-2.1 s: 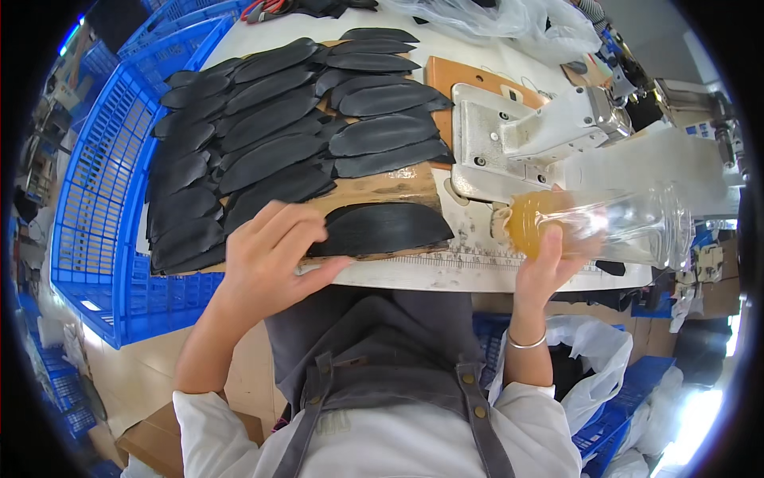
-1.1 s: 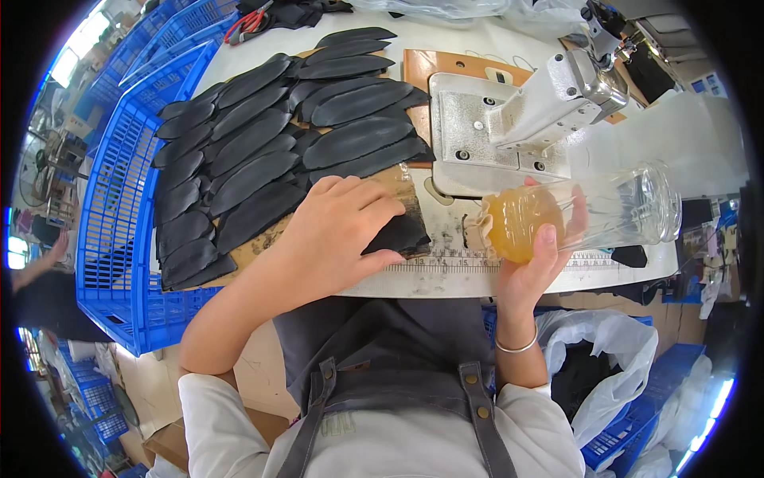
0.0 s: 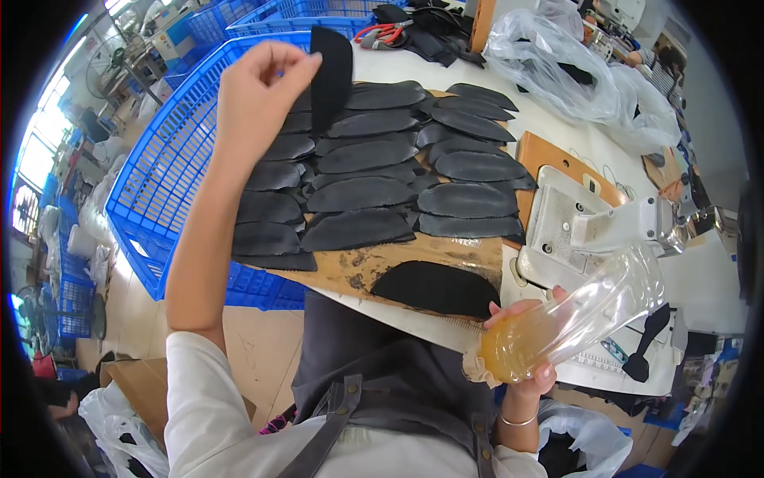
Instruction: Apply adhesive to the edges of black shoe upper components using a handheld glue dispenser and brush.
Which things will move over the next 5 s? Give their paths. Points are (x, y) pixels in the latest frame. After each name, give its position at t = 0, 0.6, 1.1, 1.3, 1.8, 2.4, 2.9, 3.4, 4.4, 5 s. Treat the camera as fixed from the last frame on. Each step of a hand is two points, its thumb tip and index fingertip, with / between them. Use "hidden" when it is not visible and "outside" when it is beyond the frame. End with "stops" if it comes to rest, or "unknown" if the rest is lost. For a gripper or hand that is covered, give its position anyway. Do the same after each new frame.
clear plastic glue bottle: (571, 318) (572, 319) (570, 288) (521, 266) (523, 231) (459, 268) (624, 342) (617, 336) (570, 311) (575, 309)
black curved shoe upper piece: (331, 78) (383, 119) stops
black curved shoe upper piece: (437, 289) (437, 289) (437, 289) (437, 289) (437, 289) (437, 289) (437, 289) (472, 292) (369, 111) (395, 146)
left hand: (330, 66)/(321, 71) (397, 105)/(380, 101) (371, 298)/(380, 288) (374, 300)/(378, 288) (376, 297)/(378, 289) (372, 294)/(371, 286) (392, 307)/(391, 281) (463, 314)/(483, 273) (379, 108)/(369, 107) (391, 149)/(384, 138)
right hand: (548, 365)/(555, 282) (550, 367)/(556, 283) (501, 321)/(575, 255) (413, 304)/(495, 230) (426, 277)/(459, 227) (426, 315)/(505, 262) (581, 323)/(632, 311) (588, 335)/(621, 308) (545, 361)/(556, 275) (550, 355)/(558, 274)

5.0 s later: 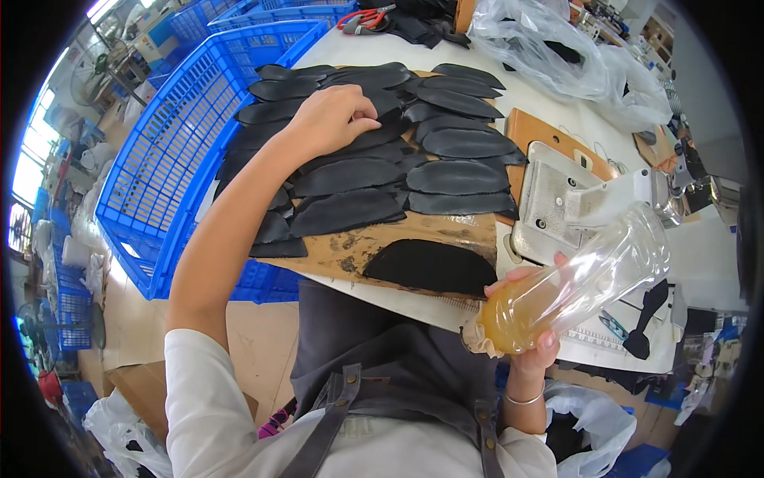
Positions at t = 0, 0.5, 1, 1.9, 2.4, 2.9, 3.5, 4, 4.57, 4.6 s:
clear plastic glue bottle: (573, 284) (576, 289) (510, 236) (577, 225) (425, 228) (624, 320) (609, 299) (565, 286) (575, 294) (575, 293)
black curved shoe upper piece: (377, 128) (363, 117) stops
black curved shoe upper piece: (431, 265) (431, 265) (431, 265) (431, 265) (431, 265) (431, 265) (466, 269) (429, 219) (384, 144) (385, 144)
left hand: (374, 131)/(366, 120) (376, 160)/(354, 154) (361, 283)/(369, 272) (364, 278)/(369, 270) (357, 270)/(358, 263) (397, 289)/(392, 267) (457, 288)/(475, 248) (410, 228)/(397, 217) (372, 159)/(360, 154) (372, 157)/(360, 152)
right hand: (550, 333)/(552, 249) (560, 329)/(569, 251) (398, 284)/(473, 196) (480, 257)/(546, 220) (367, 296)/(417, 217) (596, 314)/(633, 292) (590, 310)/(602, 275) (537, 338)/(545, 251) (561, 339)/(558, 253) (564, 337)/(559, 253)

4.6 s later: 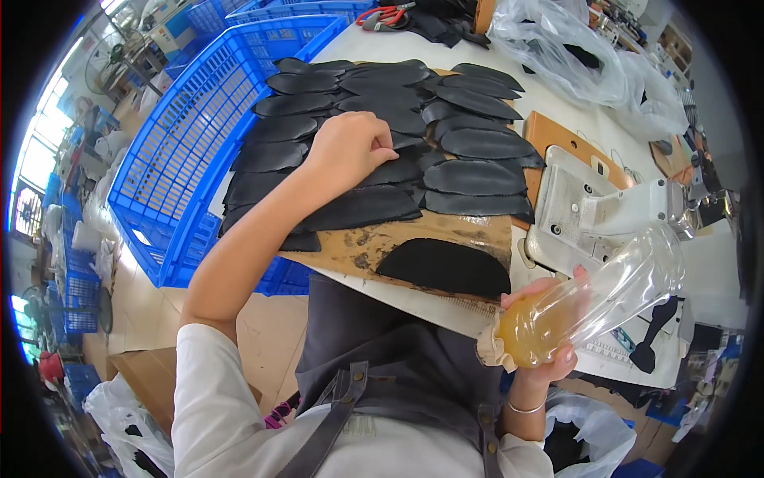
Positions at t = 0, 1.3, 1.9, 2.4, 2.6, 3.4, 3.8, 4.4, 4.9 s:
clear plastic glue bottle: (587, 301) (574, 268) (522, 218) (584, 308) (486, 238) (624, 312) (627, 314) (577, 288) (586, 297)
black curved shoe upper piece: (403, 141) (373, 143) stops
black curved shoe upper piece: (444, 266) (444, 266) (444, 266) (444, 266) (444, 266) (444, 266) (469, 267) (426, 186) (386, 178)
left hand: (390, 154)/(378, 149) (375, 281)/(386, 268) (375, 284)/(382, 272) (376, 278)/(381, 269) (373, 279)/(375, 271) (468, 302)/(494, 247) (469, 285)/(488, 248) (406, 197)/(393, 195) (374, 196)/(364, 190)
right hand: (574, 345)/(573, 259) (467, 298)/(563, 229) (414, 273)/(464, 211) (472, 310)/(569, 260) (394, 293)/(421, 235) (597, 312)/(628, 287) (597, 317)/(631, 285) (558, 341)/(561, 252) (572, 349)/(575, 258)

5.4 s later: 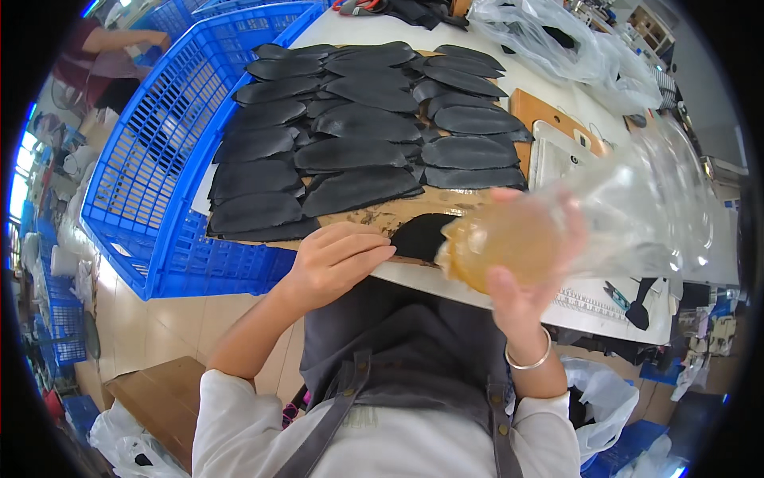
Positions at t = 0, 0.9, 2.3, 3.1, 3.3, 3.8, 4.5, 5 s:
clear plastic glue bottle: (573, 225) (615, 229) (614, 254) (585, 256) (589, 260) (597, 267) (606, 262) (539, 204)
black curved shoe upper piece: (424, 237) (424, 237) (482, 244) (436, 153) (370, 33) (485, 73) (462, 66) (462, 66)
left hand: (380, 260)/(387, 249) (380, 259)/(389, 251) (482, 263)/(493, 223) (433, 127)/(423, 129) (371, 5)/(360, 15) (471, 65)/(463, 63) (419, 252)/(426, 228) (382, 264)/(390, 251)
right hand: (493, 269)/(563, 187) (543, 244)/(608, 219) (603, 260)/(609, 236) (565, 312)/(556, 227) (575, 311)/(562, 228) (593, 307)/(578, 235) (587, 292)/(592, 230) (428, 256)/(510, 176)

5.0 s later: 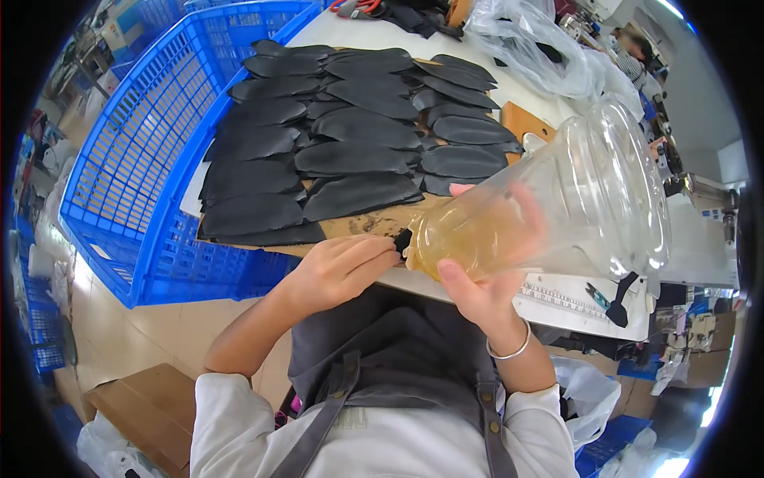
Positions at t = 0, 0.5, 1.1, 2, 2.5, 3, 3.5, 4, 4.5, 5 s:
clear plastic glue bottle: (540, 213) (570, 200) (545, 247) (605, 272) (590, 274) (573, 267) (575, 271) (572, 270) (585, 236) (533, 220)
black curved shoe upper piece: (403, 241) (403, 241) (403, 241) (480, 250) (476, 251) (401, 100) (480, 99) (472, 98) (459, 96) (459, 96)
left hand: (381, 268)/(390, 256) (381, 267)/(391, 256) (380, 266)/(386, 255) (473, 272)/(485, 229) (471, 247)/(468, 236) (406, 93)/(390, 96) (471, 96)/(465, 92) (474, 103)/(458, 82) (386, 269)/(398, 254) (384, 269)/(393, 258)
right hand: (433, 260)/(515, 187) (472, 240)/(524, 197) (444, 274)/(467, 240) (590, 277)/(602, 252) (579, 321)/(565, 238) (564, 313)/(548, 239) (572, 315)/(551, 241) (568, 313)/(549, 240) (525, 276)/(573, 206) (416, 257)/(480, 177)

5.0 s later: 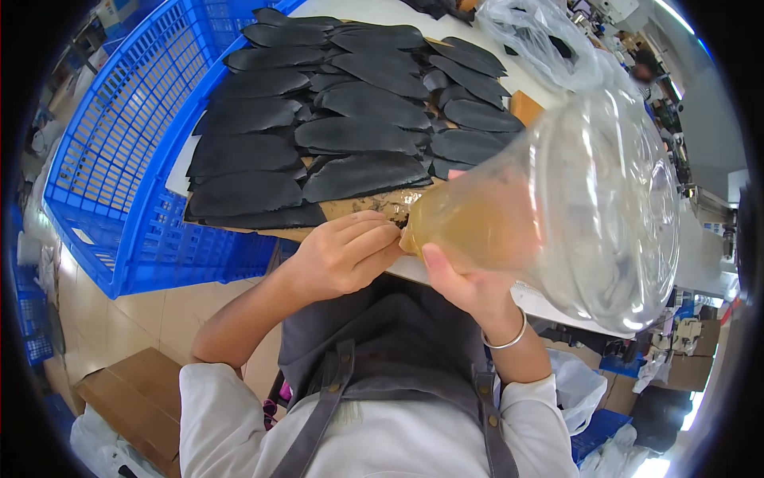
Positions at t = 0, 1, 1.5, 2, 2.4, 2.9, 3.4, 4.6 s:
clear plastic glue bottle: (549, 215) (616, 249) (600, 267) (603, 278) (572, 254) (578, 255) (577, 260) (597, 214)
black curved shoe upper piece: (451, 234) (451, 234) (451, 234) (480, 230) (419, 118) (492, 118) (469, 105) (469, 105)
left hand: (385, 257)/(395, 245) (390, 251)/(390, 242) (481, 271)/(504, 223) (485, 240)/(488, 214) (430, 99)/(414, 103) (488, 109)/(478, 101) (477, 127)/(463, 116) (382, 250)/(394, 241)
right hand: (424, 247)/(497, 166) (542, 257)/(593, 237) (591, 271)/(597, 249) (594, 302)/(597, 244) (551, 299)/(547, 229) (565, 298)/(548, 231) (567, 297)/(553, 228) (526, 234)/(590, 210)

